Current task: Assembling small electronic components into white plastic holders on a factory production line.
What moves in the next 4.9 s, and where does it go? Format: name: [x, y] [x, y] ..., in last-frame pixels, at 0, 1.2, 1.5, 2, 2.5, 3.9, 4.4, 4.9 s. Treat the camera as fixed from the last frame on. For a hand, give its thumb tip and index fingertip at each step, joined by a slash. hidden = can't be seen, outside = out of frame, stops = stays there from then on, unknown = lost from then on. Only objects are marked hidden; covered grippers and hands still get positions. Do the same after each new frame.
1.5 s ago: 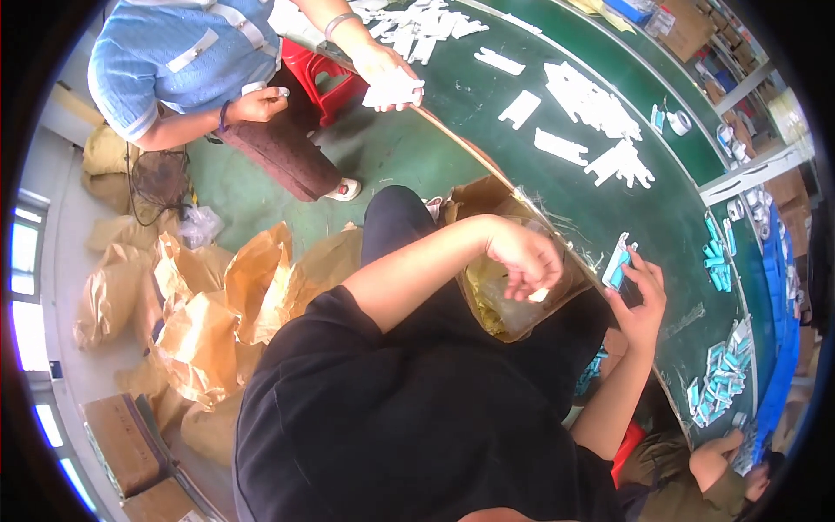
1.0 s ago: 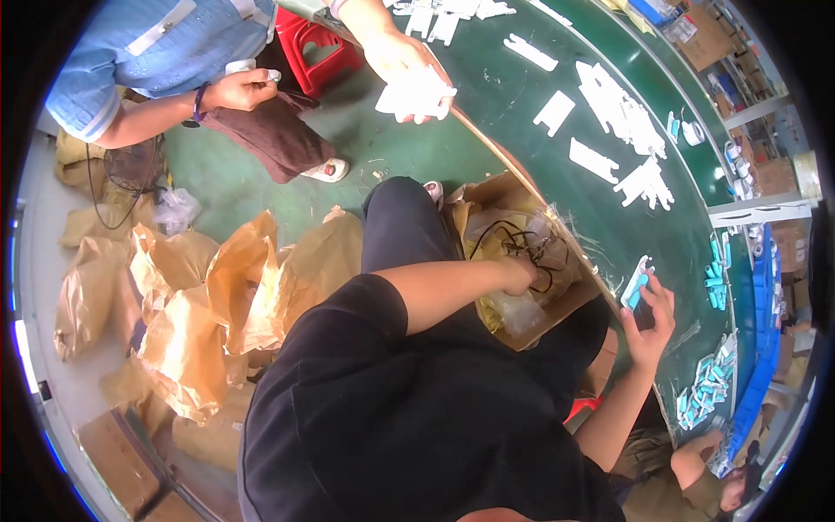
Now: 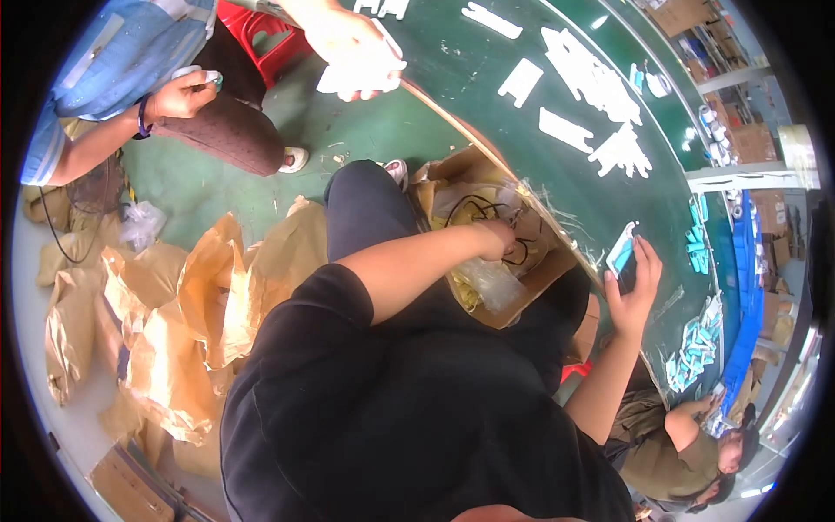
white holder with teal battery: [621, 251] [630, 261] [626, 259] [629, 261] [634, 262] [652, 287] stops
left hand: [501, 256]/[501, 254] [482, 236]/[489, 238] [455, 232]/[457, 235] [453, 233]/[454, 234] [447, 230]/[445, 229] [674, 250]/[678, 246] [667, 248]/[669, 247] [666, 256]/[667, 255]
right hand: [614, 276]/[638, 245] [610, 277]/[645, 250] [600, 275]/[638, 250] [602, 277]/[643, 253] [605, 275]/[646, 252] [634, 345]/[652, 337] [649, 352]/[651, 347] [667, 379]/[680, 383]

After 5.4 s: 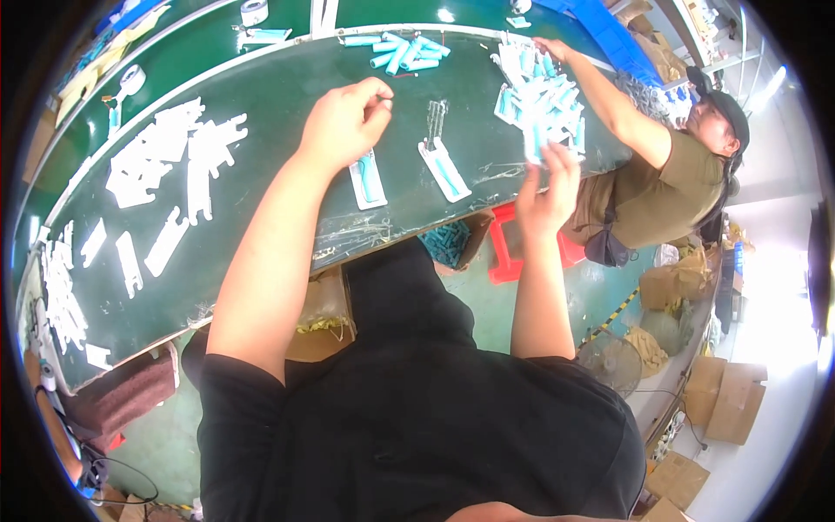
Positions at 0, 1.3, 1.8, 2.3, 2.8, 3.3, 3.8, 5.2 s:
white holder with teal battery: [535, 138] [393, 91] [375, 89] [373, 91] [371, 84] [375, 97] [383, 115] hidden
white holder with teal battery: hidden [503, 103] [460, 111] [451, 113] [447, 117] [447, 115] [440, 132] [440, 132]
left hand: [389, 109]/[389, 100] [405, 92]/[412, 92] [394, 88]/[393, 88] [393, 101]/[388, 98] [383, 98]/[375, 94] [373, 110]/[364, 90] [372, 107]/[369, 101] [405, 90]/[402, 75]
right hand: [533, 162]/[542, 145] [478, 122]/[489, 103] [462, 122]/[479, 115] [451, 129]/[461, 109] [451, 132]/[458, 111] [450, 132]/[457, 112] [511, 106]/[512, 82] [471, 99]/[469, 93]

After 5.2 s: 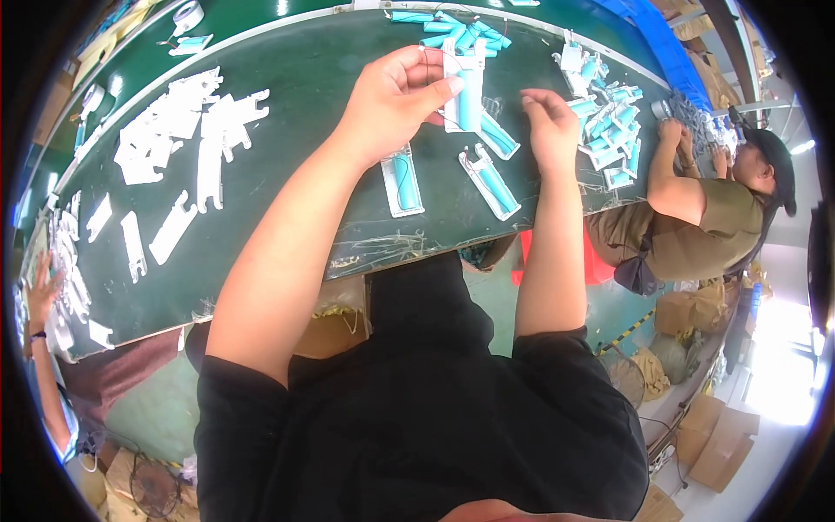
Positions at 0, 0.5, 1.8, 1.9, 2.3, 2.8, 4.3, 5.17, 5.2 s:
white holder with teal battery: hidden hidden hidden hidden [626, 69] [442, 49] [465, 121] [462, 141] [462, 141]
left hand: [459, 84]/[457, 65] [461, 77]/[459, 57] [463, 130]/[449, 105] [467, 126]/[452, 102] [471, 116]/[451, 80] [451, 77]/[440, 60] [434, 107]/[434, 87] [442, 100]/[436, 88] [443, 101]/[436, 89]
right hand: [526, 100]/[525, 92] [495, 115]/[491, 106] [604, 97]/[629, 99] [611, 94]/[634, 97] [615, 60]/[631, 56] [453, 78]/[467, 40] [470, 114]/[446, 84] [626, 118]/[646, 126] [627, 116]/[645, 122]

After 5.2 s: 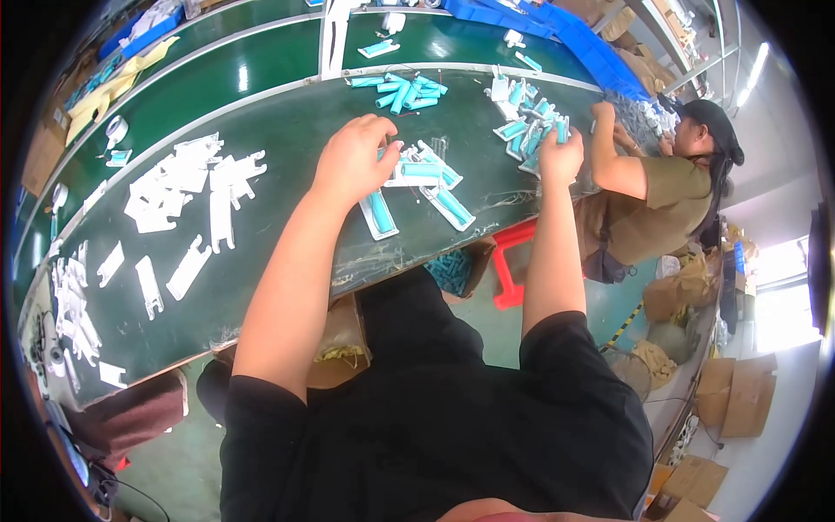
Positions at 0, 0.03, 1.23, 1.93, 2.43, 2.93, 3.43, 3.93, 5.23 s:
white holder with teal battery: [449, 206] [449, 206] [449, 206] [449, 206] [449, 206] [449, 206] [449, 206] [449, 206] [430, 189]
white holder with teal battery: [561, 130] [562, 127] [427, 144] [422, 142] [405, 164] [402, 160] hidden hidden hidden
white holder with teal battery: hidden hidden hidden hidden hidden hidden [430, 155] [429, 155] [394, 145]
left hand: [396, 146]/[390, 138] [397, 147]/[391, 139] [406, 136]/[412, 119] [399, 134]/[406, 124] [379, 151]/[373, 150] [374, 135]/[368, 129] [411, 145]/[413, 120] [417, 146]/[421, 116] [367, 127]/[371, 126]
right hand: [553, 126]/[573, 127] [552, 124]/[571, 124] [438, 158]/[433, 133] [436, 154]/[431, 135] [525, 158]/[547, 148] [561, 166]/[558, 163] [458, 170]/[451, 152] [456, 177]/[448, 157] [408, 209]/[419, 142]

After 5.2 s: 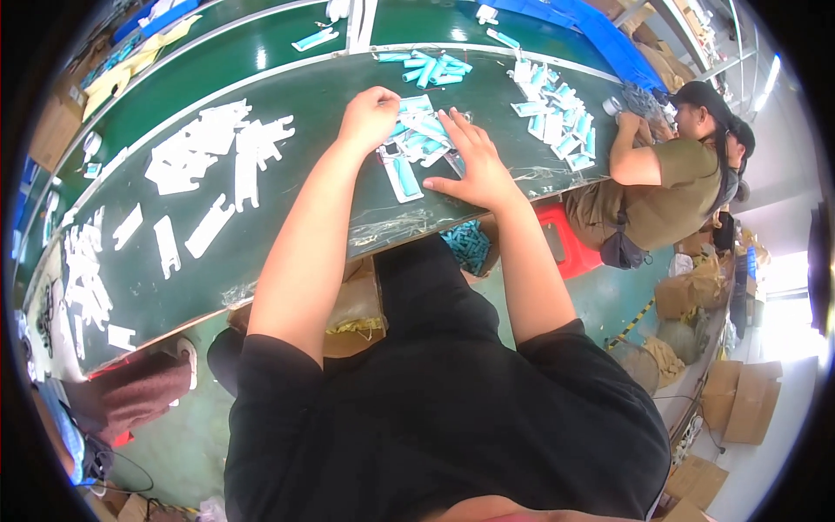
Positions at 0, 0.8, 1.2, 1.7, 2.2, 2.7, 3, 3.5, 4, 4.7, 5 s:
white holder with teal battery: [455, 162] [464, 141] [467, 149] [501, 146] [505, 161] [494, 173] [522, 174] [620, 95] hidden hidden hidden
white holder with teal battery: hidden [423, 131] [415, 127] [416, 132] [414, 128] [422, 130] [424, 131] [425, 134] [429, 133] [461, 133] [459, 124]
white holder with teal battery: [420, 120] [418, 115] [413, 113] [414, 116] [412, 114] [419, 114] [421, 115] [420, 120] [427, 121] [458, 129] [460, 120]
left hand: [395, 101]/[398, 100] [424, 144]/[414, 108] [408, 142]/[408, 105] [402, 145]/[406, 106] [403, 144]/[405, 105] [410, 145]/[410, 107] [411, 146]/[412, 108] [404, 151]/[410, 112] [409, 151]/[418, 114] [437, 148]/[462, 118] [441, 139]/[445, 83]
right hand: [433, 181]/[446, 116] [474, 156]/[473, 130] [476, 163]/[478, 142] [512, 164]/[516, 144] [513, 174]/[516, 153] [514, 191]/[513, 161] [532, 187]/[533, 163] [608, 96]/[611, 99] [598, 98]/[603, 89] [444, 149]/[454, 111] [449, 134]/[457, 113]

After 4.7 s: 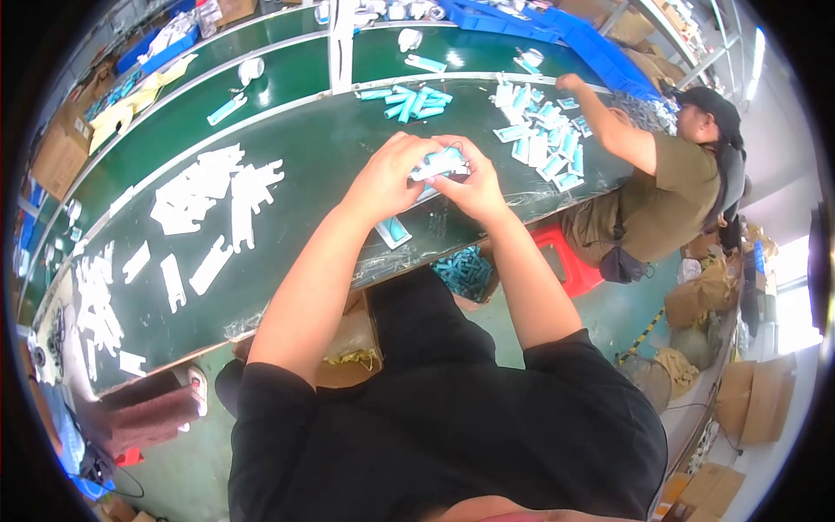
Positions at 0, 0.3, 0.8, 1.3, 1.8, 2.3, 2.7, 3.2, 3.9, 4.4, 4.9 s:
white holder with teal battery: [393, 231] [393, 231] [393, 231] [393, 231] [393, 231] [377, 222] [420, 228] [434, 229] [448, 241] [479, 215] hidden
white holder with teal battery: [425, 192] [425, 192] [427, 187] [430, 191] [424, 186] [390, 209] [422, 217] [430, 219] [444, 225] [474, 203] hidden
white holder with teal battery: [440, 166] [439, 156] [592, 94] hidden hidden hidden hidden hidden hidden hidden hidden
white holder with teal battery: [440, 161] [442, 151] [592, 91] hidden hidden hidden hidden hidden hidden hidden hidden
left hand: [421, 181]/[442, 150] [425, 171]/[423, 116] [430, 214]/[427, 173] [422, 207]/[429, 184] [421, 198]/[430, 160] [364, 131]/[367, 126] [368, 139]/[377, 133] outside outside outside [272, 341]/[266, 324]
right hand: [428, 181]/[435, 142] [432, 165]/[439, 144] [597, 93]/[604, 98] [582, 100]/[590, 101] [431, 189]/[433, 148] [393, 225]/[400, 175] [436, 237]/[439, 203] [435, 234]/[436, 204] [437, 238]/[433, 196] [461, 215]/[459, 181] [547, 101]/[565, 87]

